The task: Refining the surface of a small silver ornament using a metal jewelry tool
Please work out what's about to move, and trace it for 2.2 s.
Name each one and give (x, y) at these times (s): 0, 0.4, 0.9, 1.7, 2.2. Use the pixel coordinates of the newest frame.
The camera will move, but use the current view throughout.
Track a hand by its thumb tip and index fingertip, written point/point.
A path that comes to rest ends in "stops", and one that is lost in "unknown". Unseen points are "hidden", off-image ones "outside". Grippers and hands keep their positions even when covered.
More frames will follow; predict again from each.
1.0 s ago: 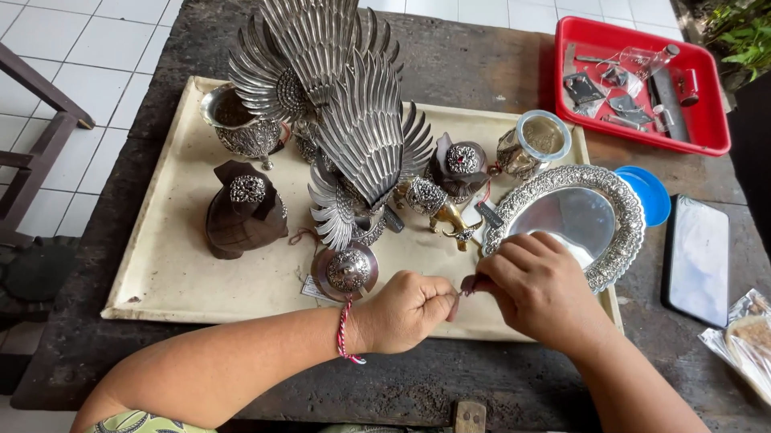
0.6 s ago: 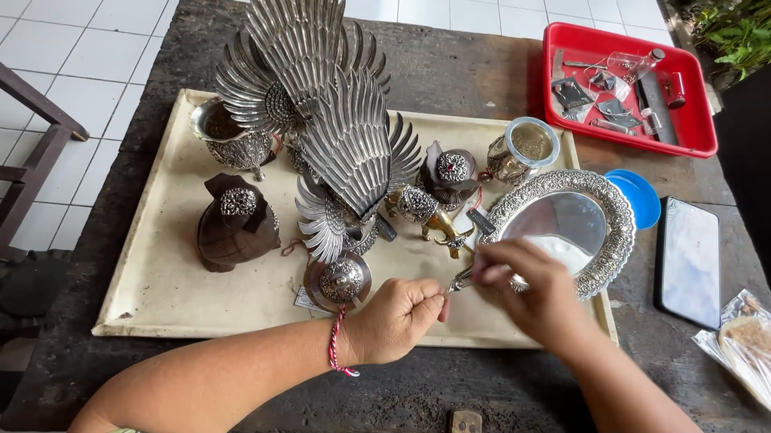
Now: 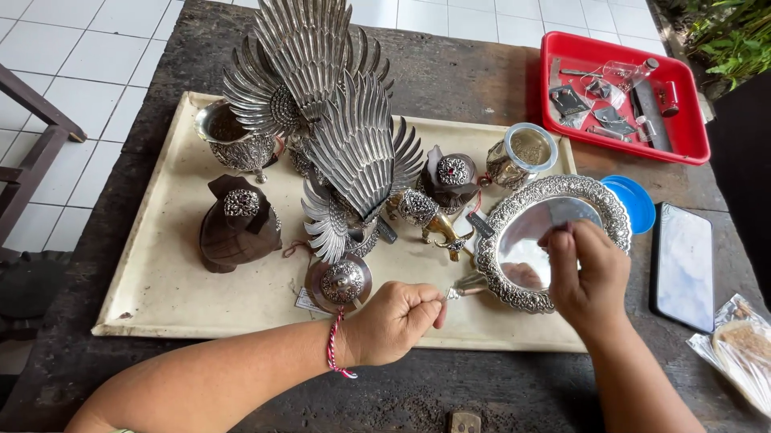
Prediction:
small silver ornament: (466, 286) hidden hidden (470, 302) (377, 299)
small maroon polishing cloth: (549, 238) (450, 301) (457, 300) (551, 246) (553, 239)
left hand: (438, 305)/(434, 330) (438, 307)/(437, 328) (444, 312)/(427, 336) (440, 314)/(434, 341) (347, 316)/(359, 343)
right hand: (564, 232)/(549, 251) (452, 297)/(451, 281) (457, 300)/(467, 294) (550, 249)/(551, 247) (556, 240)/(551, 237)

